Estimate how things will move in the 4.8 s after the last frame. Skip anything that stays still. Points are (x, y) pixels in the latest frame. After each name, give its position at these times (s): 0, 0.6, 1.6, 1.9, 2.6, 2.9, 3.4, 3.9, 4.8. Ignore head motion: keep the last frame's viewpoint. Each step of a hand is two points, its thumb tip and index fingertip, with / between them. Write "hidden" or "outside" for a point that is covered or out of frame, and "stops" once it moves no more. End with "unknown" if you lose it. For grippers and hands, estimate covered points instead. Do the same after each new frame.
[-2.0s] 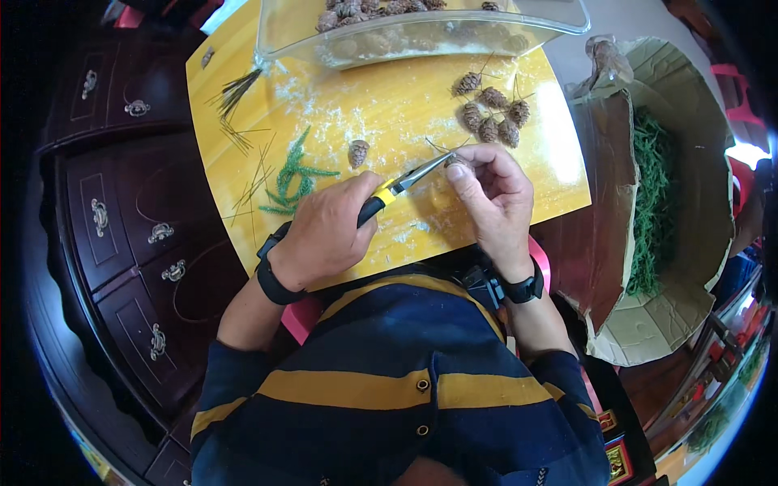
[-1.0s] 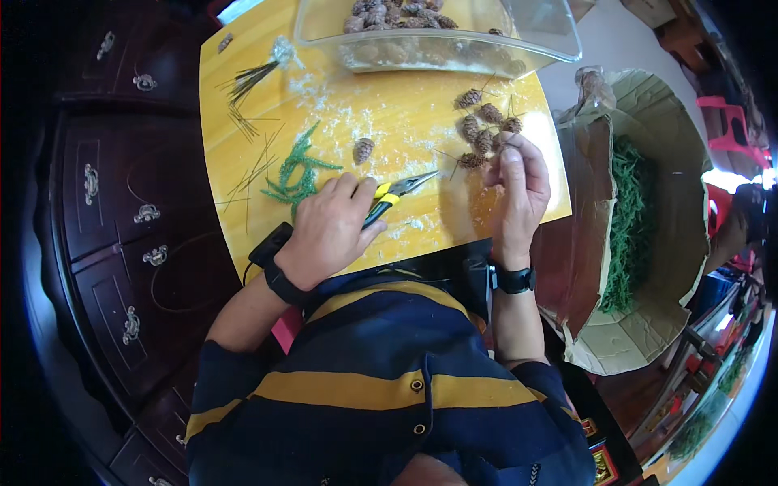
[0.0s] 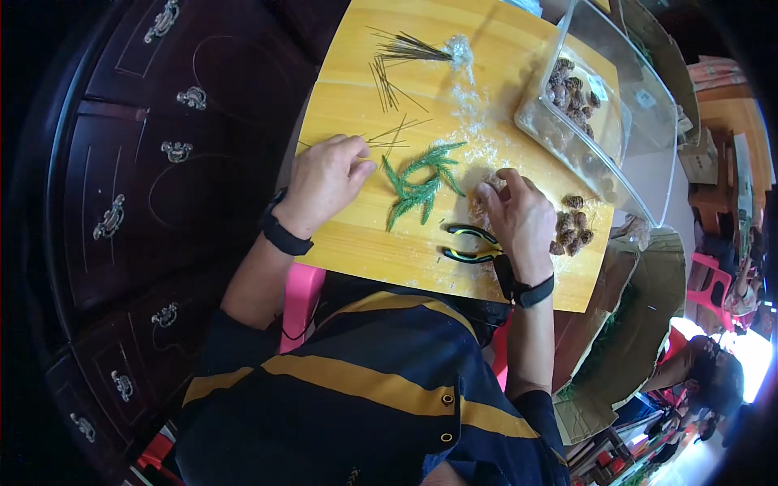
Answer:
small brown pine cone: (492, 185) (498, 199) (507, 232) (507, 235) (509, 243) (517, 241) (522, 251) (525, 253) (517, 237)
thin wire piece: (377, 145) (398, 142) (495, 236) (498, 237) (500, 233) (505, 234) (512, 241) (519, 233) (509, 230)
left hand: (368, 163)/(361, 155) (388, 146)/(382, 147) (481, 234)/(483, 232) (484, 236)/(489, 234) (486, 234)/(491, 233) (494, 234)/(496, 233) (498, 234)/(502, 233) (515, 232)/(523, 224) (500, 230)/(496, 231)
right hand: (493, 191)/(504, 183) (493, 207)/(504, 194) (491, 242)/(506, 218) unknown

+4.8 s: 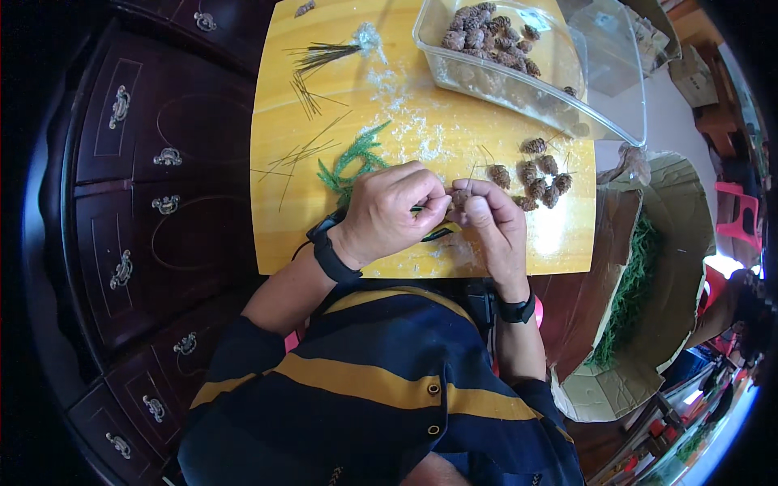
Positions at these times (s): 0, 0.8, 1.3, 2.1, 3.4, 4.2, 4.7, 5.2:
yellow and black needle-nose pliers: (438, 230) (438, 230) (438, 230) (438, 230) (438, 230) (452, 226) (463, 213) (471, 199)
small brown pine cone: (461, 200) (455, 212) (449, 211) (456, 207) (466, 205) (531, 185) (519, 185) (515, 184)
thin wire piece: (451, 196) (449, 198) (448, 203) (456, 203) (466, 189) (536, 172) (518, 172) (514, 165)
left hand: (441, 198)/(432, 200) (440, 204)/(442, 171) (438, 206)/(447, 184) (442, 194)/(439, 190) (448, 200)/(453, 182) (409, 251)/(429, 224) (408, 236)/(439, 209) (416, 213)/(451, 176)
right hand: (473, 196)/(456, 190) (454, 213)/(448, 209) (450, 214)/(442, 207) (457, 212)/(457, 208) (466, 212)/(470, 204) (529, 190)/(540, 183) (522, 192)/(529, 182) (514, 190)/(522, 181)

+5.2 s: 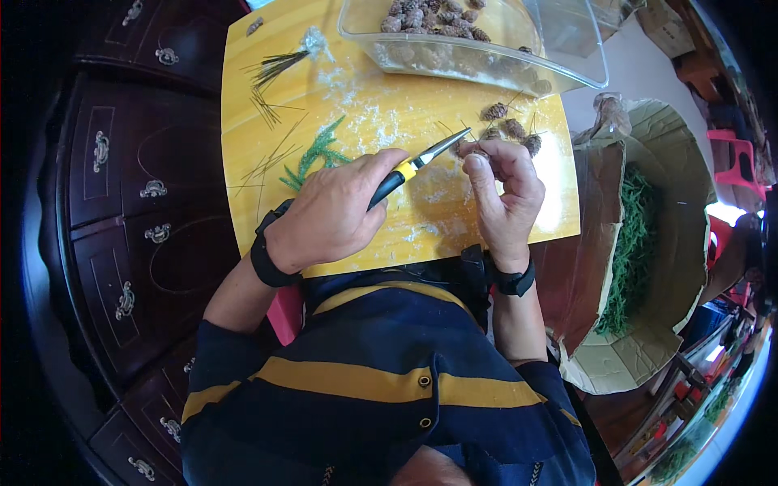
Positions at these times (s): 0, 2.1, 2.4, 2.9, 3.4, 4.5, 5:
yellow and black needle-nose pliers: (405, 171) (393, 186) (402, 180) (394, 192) (380, 201) (379, 210) (380, 214)
small brown pine cone: (475, 153) (461, 169) (466, 161) (469, 168) (493, 178) stops
thin wire piece: (468, 134) (456, 148) (462, 141) hidden hidden hidden hidden
clear plastic bin of pine cones: (470, 36) (470, 36) (470, 36) (470, 36) (470, 36) outside (397, 2)
left hand: (375, 199)/(403, 156) (374, 207)/(393, 170) (379, 205)/(396, 168) (380, 216)/(395, 171) (373, 228)/(384, 185) (375, 230)/(384, 192) (373, 238)/(384, 201)
right hand: (473, 159)/(480, 148) (474, 158)/(458, 152) (468, 159)/(469, 153) (480, 167)/(466, 169) (544, 148)/(557, 131) outside (546, 3)/(526, 9)

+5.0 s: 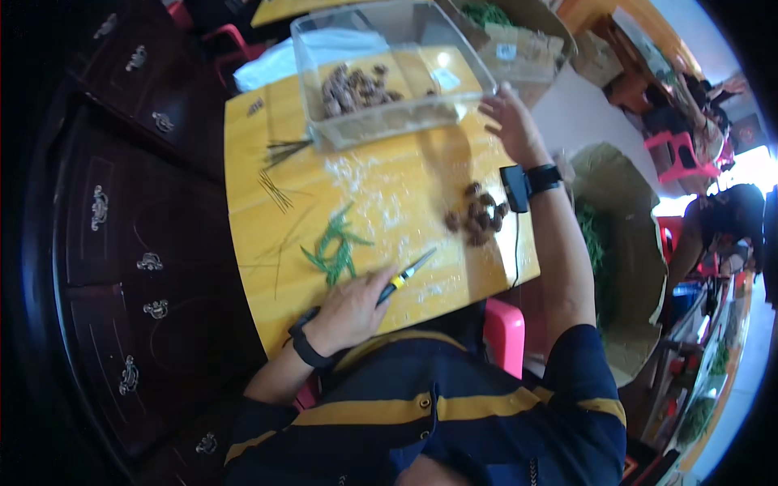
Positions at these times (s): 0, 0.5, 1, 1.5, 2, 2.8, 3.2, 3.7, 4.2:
yellow and black needle-nose pliers: (397, 282) (404, 282) (380, 255) stops
bunch of green artificial pine sprigs: hidden hidden hidden hidden hidden (563, 323) (595, 325) (650, 254) (606, 201)
left hand: (387, 304)/(394, 272) (392, 303)/(391, 271) (376, 300)/(374, 265) (359, 296)/(359, 256) (343, 280)/(345, 240) (338, 274)/(337, 234) (357, 278)/(353, 238) (370, 280)/(364, 243) (492, 269)/(522, 230)
right hand: (505, 92)/(487, 96) (590, 232)/(577, 218) (520, 208)/(516, 197) (594, 283)/(592, 284) (550, 331)/(556, 331) (552, 333)/(563, 332) (593, 332)/(595, 334) (653, 267)/(647, 260) (612, 215)/(605, 201)

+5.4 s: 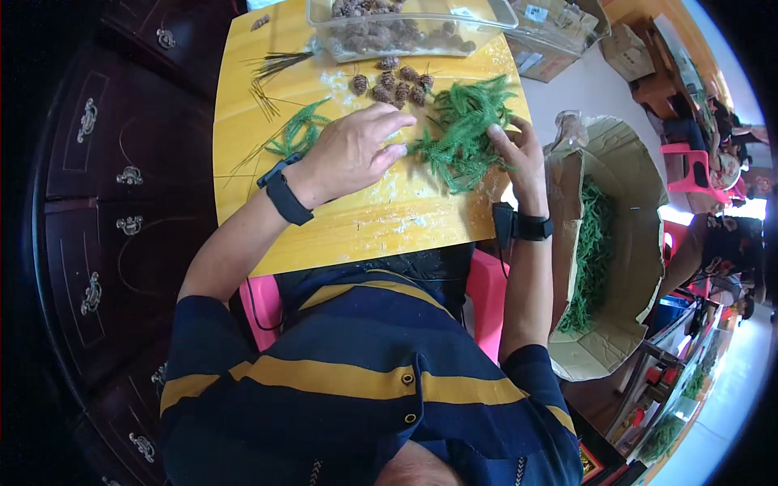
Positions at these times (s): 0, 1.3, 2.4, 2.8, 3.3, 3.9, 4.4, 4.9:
bunch of green artificial pine sprigs: (466, 131) (486, 134) stops
small brown pine cone: hidden (382, 111) (348, 168) (369, 177) (386, 186) (391, 187) (398, 177) (396, 182)
single green artificial pine sprig: hidden hidden hidden (476, 123) (429, 156) (426, 161) stops
left hand: (403, 151)/(410, 123) (437, 437)/(484, 413) (358, 179)/(354, 165) (372, 192)/(372, 177) (393, 205)/(388, 183) (395, 204)/(391, 189) (405, 192)/(401, 179) (398, 196)/(394, 185)
right hand: (498, 129)/(509, 118) (389, 122)/(378, 110) (429, 170)/(432, 150) (483, 135)/(491, 123) (456, 155)/(458, 135) (459, 156)/(460, 142) (449, 155)/(449, 134) (439, 162)/(448, 143)

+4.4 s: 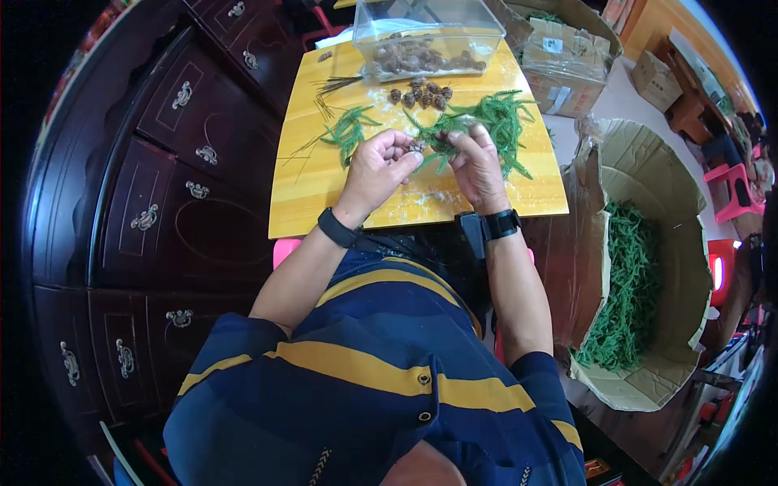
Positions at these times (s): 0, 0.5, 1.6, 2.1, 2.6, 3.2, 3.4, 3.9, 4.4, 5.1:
small brown pine cone: (413, 148) (414, 157) (409, 151) (412, 149) (414, 157) (414, 156) (410, 153) (405, 160) (402, 163) (405, 169)
single green artificial pine sprig: (435, 137) (437, 141) (430, 139) (424, 139) (421, 139) (420, 143) (418, 140) (415, 145) (412, 147) (404, 154)
left hand: (418, 160)/(416, 152) (415, 167)/(413, 161) (414, 158)/(406, 153) (414, 159)/(405, 154) (419, 167)/(408, 160) (417, 164)/(409, 163) (416, 163)/(407, 164) (413, 167)/(403, 170) (408, 172)/(397, 171) (398, 138)/(399, 136)
right hand: (456, 133)/(456, 120) (449, 140)/(456, 127) (442, 140)/(447, 130) (427, 151)/(435, 139) (430, 146)/(433, 140) (432, 151)/(439, 145) (427, 151)/(435, 147) (416, 154)/(422, 145) (412, 156)/(417, 146) (403, 163)/(409, 152)

